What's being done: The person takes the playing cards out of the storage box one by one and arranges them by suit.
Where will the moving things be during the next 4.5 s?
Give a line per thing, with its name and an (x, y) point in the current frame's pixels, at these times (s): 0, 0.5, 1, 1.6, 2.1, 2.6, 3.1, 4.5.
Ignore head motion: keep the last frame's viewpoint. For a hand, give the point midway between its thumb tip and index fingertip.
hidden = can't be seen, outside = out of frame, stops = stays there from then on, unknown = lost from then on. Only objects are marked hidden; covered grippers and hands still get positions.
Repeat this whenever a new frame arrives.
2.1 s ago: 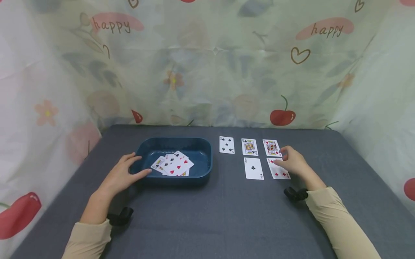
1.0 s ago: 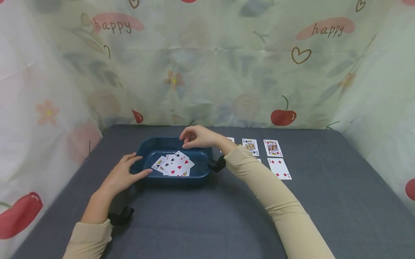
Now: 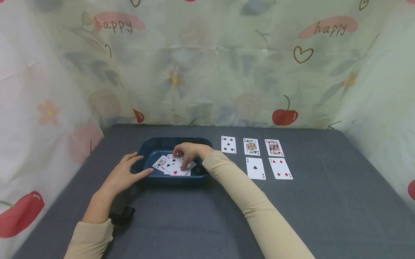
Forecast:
three of hearts card: (181, 168) (180, 168) (187, 144) (262, 131) (293, 144) (296, 147) stops
right hand: (179, 162) (180, 160) (192, 136) (267, 126) (300, 140) (303, 145) (299, 139) (176, 147)

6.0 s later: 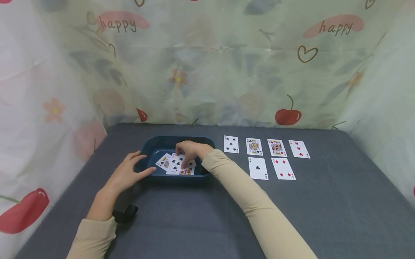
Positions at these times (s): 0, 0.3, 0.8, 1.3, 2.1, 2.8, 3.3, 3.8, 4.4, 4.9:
eight of spades card: (180, 163) (181, 159) (198, 133) (234, 138) (235, 164) stops
right hand: (181, 159) (182, 150) (203, 129) (238, 135) (239, 159) (240, 152) (209, 142) (188, 145) (183, 155) (185, 162)

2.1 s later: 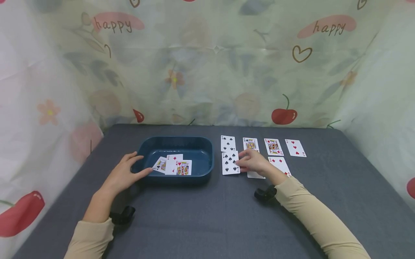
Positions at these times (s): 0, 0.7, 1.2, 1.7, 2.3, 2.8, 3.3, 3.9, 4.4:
king of hearts card: (183, 168) (183, 168) (183, 168) (183, 168) (183, 168) (184, 168) (183, 166) (195, 143) (242, 145)
right hand: (236, 159) (237, 151) (205, 142) (185, 145) (180, 155) (182, 162) (182, 159) (195, 132) (237, 133)

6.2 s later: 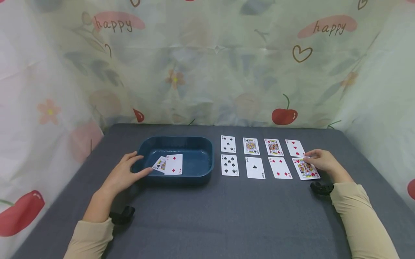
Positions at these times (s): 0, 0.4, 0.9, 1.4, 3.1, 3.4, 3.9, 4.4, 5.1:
two of diamonds card: (174, 165) (174, 165) (174, 165) (174, 165) (174, 165) (173, 164) (173, 162) (181, 148) (242, 150)

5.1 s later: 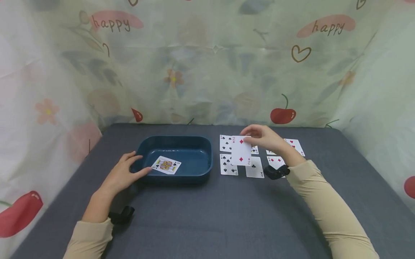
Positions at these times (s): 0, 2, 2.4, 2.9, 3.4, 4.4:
two of diamonds card: (241, 150) (285, 195) stops
right hand: (241, 138) (274, 165) (236, 152) (195, 142) (175, 146) (169, 160)

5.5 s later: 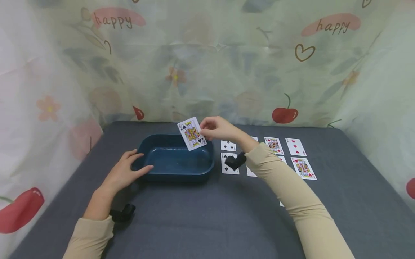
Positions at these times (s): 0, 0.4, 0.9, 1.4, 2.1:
king of spades card: (192, 134) (221, 145) (233, 179) (233, 187) (232, 190)
right hand: (201, 133) (229, 146) (240, 177) (240, 187) (240, 188)

